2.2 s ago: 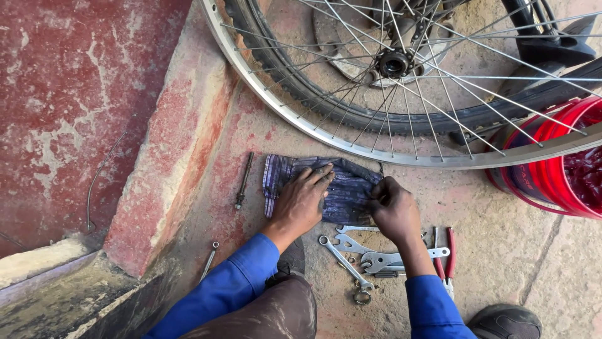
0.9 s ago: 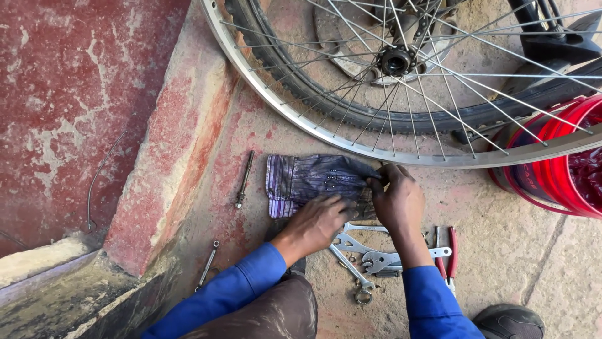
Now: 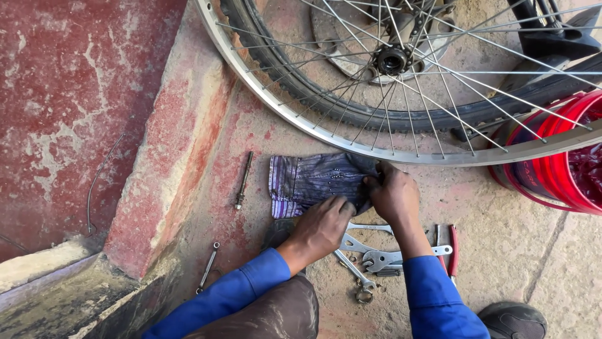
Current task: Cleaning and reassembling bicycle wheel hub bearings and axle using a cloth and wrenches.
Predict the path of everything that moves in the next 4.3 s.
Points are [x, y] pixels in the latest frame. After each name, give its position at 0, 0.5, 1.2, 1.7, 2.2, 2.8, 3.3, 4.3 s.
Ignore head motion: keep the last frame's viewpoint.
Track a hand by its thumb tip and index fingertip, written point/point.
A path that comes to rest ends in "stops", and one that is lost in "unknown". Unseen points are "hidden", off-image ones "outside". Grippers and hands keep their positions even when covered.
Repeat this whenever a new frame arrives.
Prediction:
purple striped cloth: [322, 185] [328, 187] [332, 189] [343, 199] [346, 198] [348, 197] [357, 193] [321, 219]
silver spoked wheel without tire: [391, 60] [391, 60] [391, 60] [391, 60] [391, 60] [391, 60] [391, 60] [310, 78]
left hand: [340, 217]/[348, 212] [346, 225]/[345, 224] [346, 223]/[345, 219] [318, 182]/[317, 162] [316, 180]/[309, 175] [322, 187]/[317, 170] [334, 180]/[338, 168] [261, 153]/[206, 69]
right hand: [368, 183]/[376, 174] [372, 184]/[380, 176] [376, 194]/[377, 182] [376, 194]/[381, 191] [375, 194]/[385, 194] [376, 196]/[386, 201] [375, 191]/[389, 185] unknown

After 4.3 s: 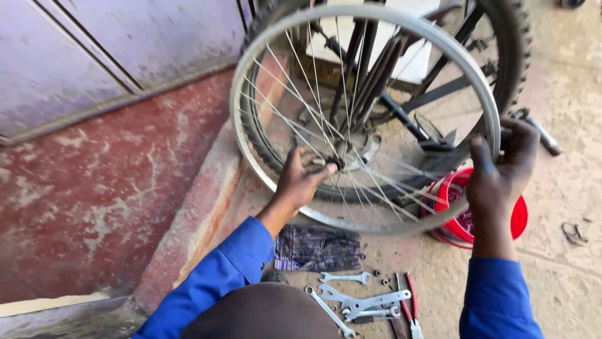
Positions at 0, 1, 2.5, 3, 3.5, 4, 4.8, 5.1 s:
silver spoked wheel without tire: [346, 151] [390, 254] [422, 207] [393, 197] [411, 216] [386, 188] [396, 186] [379, 186]
left hand: [332, 168]/[309, 148] [412, 48]/[381, 18] [438, 206]/[483, 188] [492, 206]/[471, 168] [487, 264]/[449, 224] [456, 149]/[459, 119] [533, 139]/[527, 131] [489, 262]/[468, 259]
right hand: [476, 143]/[501, 122] outside/[461, 257] [416, 214]/[388, 208] [397, 220]/[385, 213] [387, 226]/[381, 217] [391, 210]/[381, 215] [399, 206]/[391, 208] [390, 214]/[386, 211]

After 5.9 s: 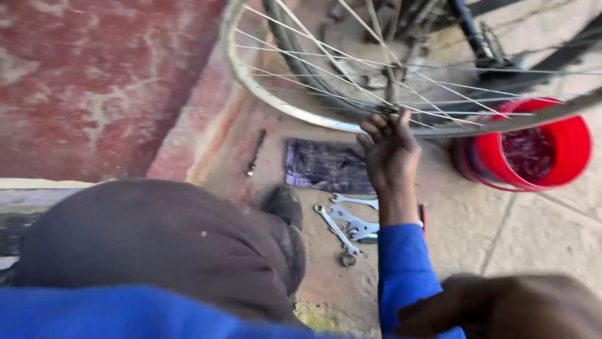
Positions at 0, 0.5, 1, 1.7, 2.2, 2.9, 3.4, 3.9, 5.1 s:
silver spoked wheel without tire: [393, 85] [393, 84] [407, 56] [401, 61] [396, 64] [394, 65] [400, 66] [395, 66] [394, 77]
black-handled screwdriver: [364, 242] [364, 242] [364, 242] [364, 242] [364, 242] [364, 242] [372, 242] [368, 249] [430, 138]
left hand: [485, 201]/[422, 128] [353, 149]/[358, 116] [389, 100]/[384, 65] [391, 95]/[377, 74] [382, 95]/[377, 79] [383, 95]/[375, 80] [389, 95]/[377, 81] [385, 92]/[370, 86] [375, 105]/[370, 86]
right hand: [413, 114]/[392, 119] [410, 115]/[388, 112] [419, 94]/[400, 89] [402, 131]/[397, 125] [367, 186]/[367, 184] [357, 210]/[356, 212] [377, 234]/[382, 252] [373, 232]/[369, 239] [426, 122]/[432, 112]

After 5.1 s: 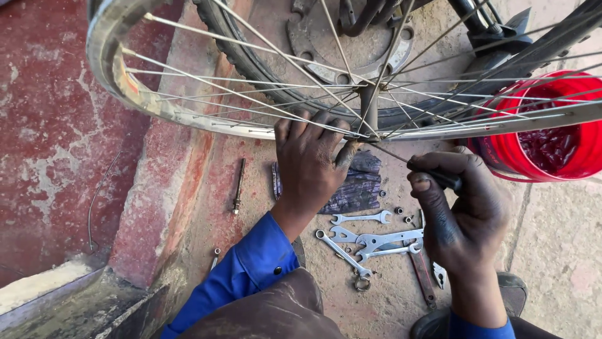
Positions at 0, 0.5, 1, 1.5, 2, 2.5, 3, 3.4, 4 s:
black-handled screwdriver: [425, 171] [427, 162] [431, 161] [428, 161] [424, 165] [423, 166] [412, 174] [419, 168] [428, 171]
right hand: [415, 178]/[421, 165] [422, 169]/[425, 157] [431, 170]/[436, 156] [428, 168]/[430, 157] [421, 171]/[425, 160] [422, 173]/[425, 163] [418, 179]/[420, 168] [421, 176]/[422, 165] [429, 178]/[432, 167]

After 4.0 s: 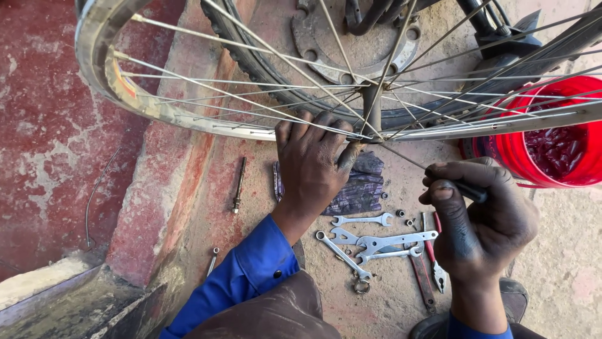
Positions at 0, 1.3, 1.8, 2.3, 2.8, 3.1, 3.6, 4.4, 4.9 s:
silver spoked wheel without tire: [372, 110] [371, 109] [362, 109] [357, 113] [351, 120] [346, 125] [344, 155] [356, 156] [383, 174]
black-handled screwdriver: [442, 178] [431, 177] [439, 178] [474, 184] [484, 191] [506, 190] [525, 177] [544, 227] [535, 220]
left hand: [356, 140]/[346, 127] [354, 140]/[344, 123] [349, 139]/[338, 122] [359, 141]/[336, 123] [359, 148]/[333, 139] [359, 155]/[330, 144] [350, 185]/[317, 179] [329, 203]/[326, 195] [323, 219]/[355, 202]
right hand: [438, 183]/[443, 172] [427, 183]/[429, 171] [438, 186]/[441, 172] [482, 200]/[496, 181] [497, 204]/[512, 182] [529, 205]/[527, 174] [577, 204]/[542, 168] outside/[563, 176] [585, 203]/[559, 193]

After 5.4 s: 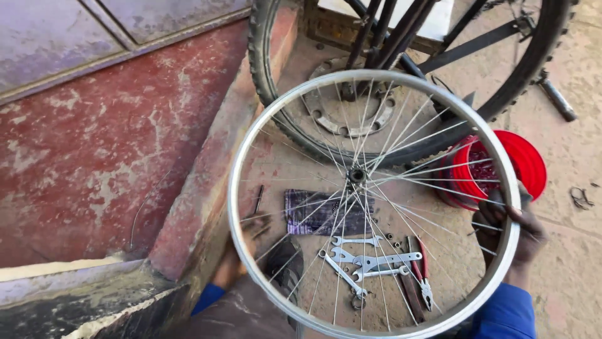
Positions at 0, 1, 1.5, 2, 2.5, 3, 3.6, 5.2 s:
silver spoked wheel without tire: [357, 179] [356, 200] [350, 202] [361, 209] [363, 197] [364, 207] [359, 193] [370, 180]
left hand: [257, 225]/[269, 213] [226, 210]/[243, 226] [229, 209]/[242, 227] [244, 211]/[254, 223] [237, 215]/[249, 229] [223, 214]/[242, 230] [216, 215]/[231, 216] [175, 161]/[211, 153]
right hand: [511, 212]/[511, 180] [483, 178]/[464, 196] [484, 185]/[458, 203] [476, 200]/[459, 220] [510, 175]/[485, 200] [530, 178]/[494, 201] [535, 175]/[494, 187] [569, 184]/[539, 187]

